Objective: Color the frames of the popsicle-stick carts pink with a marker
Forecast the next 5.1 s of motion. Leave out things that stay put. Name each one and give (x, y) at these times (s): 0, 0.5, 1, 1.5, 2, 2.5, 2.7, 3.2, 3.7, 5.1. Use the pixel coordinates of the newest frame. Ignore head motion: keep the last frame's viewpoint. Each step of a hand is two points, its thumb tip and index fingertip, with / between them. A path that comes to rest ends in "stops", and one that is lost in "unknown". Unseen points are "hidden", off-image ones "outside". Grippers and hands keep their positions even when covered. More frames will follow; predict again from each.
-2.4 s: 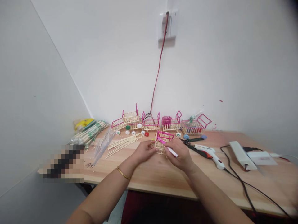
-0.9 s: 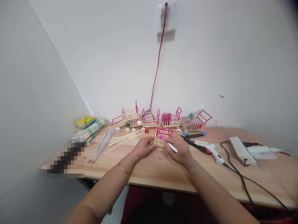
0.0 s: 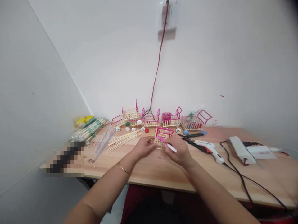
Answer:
pink marker with white barrel: (169, 145) (169, 146) (171, 145) (172, 144) (170, 145) (170, 145) (169, 145) (176, 142) stops
right hand: (166, 145)/(163, 144) (166, 144)/(164, 144) (167, 143)/(165, 143) (168, 142)/(165, 142) (167, 143)/(164, 142) (167, 143)/(164, 143) (166, 143)/(163, 143) (173, 139)/(171, 140) (170, 140)/(168, 141) (174, 139)/(173, 142)

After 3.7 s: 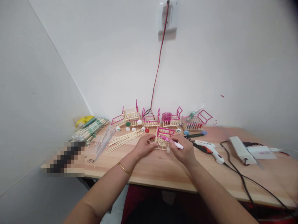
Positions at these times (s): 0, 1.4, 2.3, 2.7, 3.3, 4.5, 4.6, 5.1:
wooden stick cart with pink trim: (163, 139) (163, 139) (163, 139) (163, 139) (163, 139) (159, 138) stops
pink marker with white barrel: (175, 143) (177, 143) (187, 134) (182, 135) (175, 137) (174, 138) (173, 138) (171, 139)
right hand: (170, 140)/(168, 141) (174, 139)/(173, 142) (181, 133)/(181, 129) unknown

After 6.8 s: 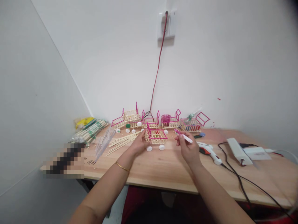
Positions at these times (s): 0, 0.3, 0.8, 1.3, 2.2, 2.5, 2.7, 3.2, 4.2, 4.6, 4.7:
wooden stick cart with pink trim: (156, 137) (156, 141) (157, 142) (157, 147) (158, 148) (159, 148) (160, 148) (162, 150) stops
pink marker with white barrel: (184, 136) (185, 136) (182, 137) (181, 137) (176, 141) (179, 140) (177, 141) stops
left hand: (153, 144)/(150, 129) (150, 145)/(152, 132) (151, 140)/(151, 135) (153, 142)/(155, 136) (154, 146)/(157, 139) (155, 145)/(159, 139) (156, 146)/(159, 139) (157, 149)/(160, 142) stops
right hand: (180, 135)/(179, 133) (181, 134)/(179, 133) (180, 136)/(177, 134) (179, 136)/(176, 135) (174, 140)/(172, 139) (176, 139)/(173, 138) (174, 141)/(171, 139) stops

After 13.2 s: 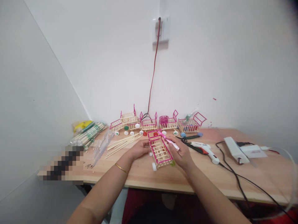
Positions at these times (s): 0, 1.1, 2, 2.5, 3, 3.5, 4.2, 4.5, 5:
pink marker with white barrel: (169, 141) (169, 141) (173, 141) (166, 140) (165, 140) (168, 140) (166, 141) (162, 141) (163, 142)
right hand: (170, 144)/(166, 138) (169, 144)/(165, 139) (171, 142)/(167, 138) (164, 142)/(161, 139) (163, 141)/(160, 138) (165, 141)/(163, 138) (164, 142)/(161, 139) (161, 144)/(157, 139) (162, 143)/(157, 139)

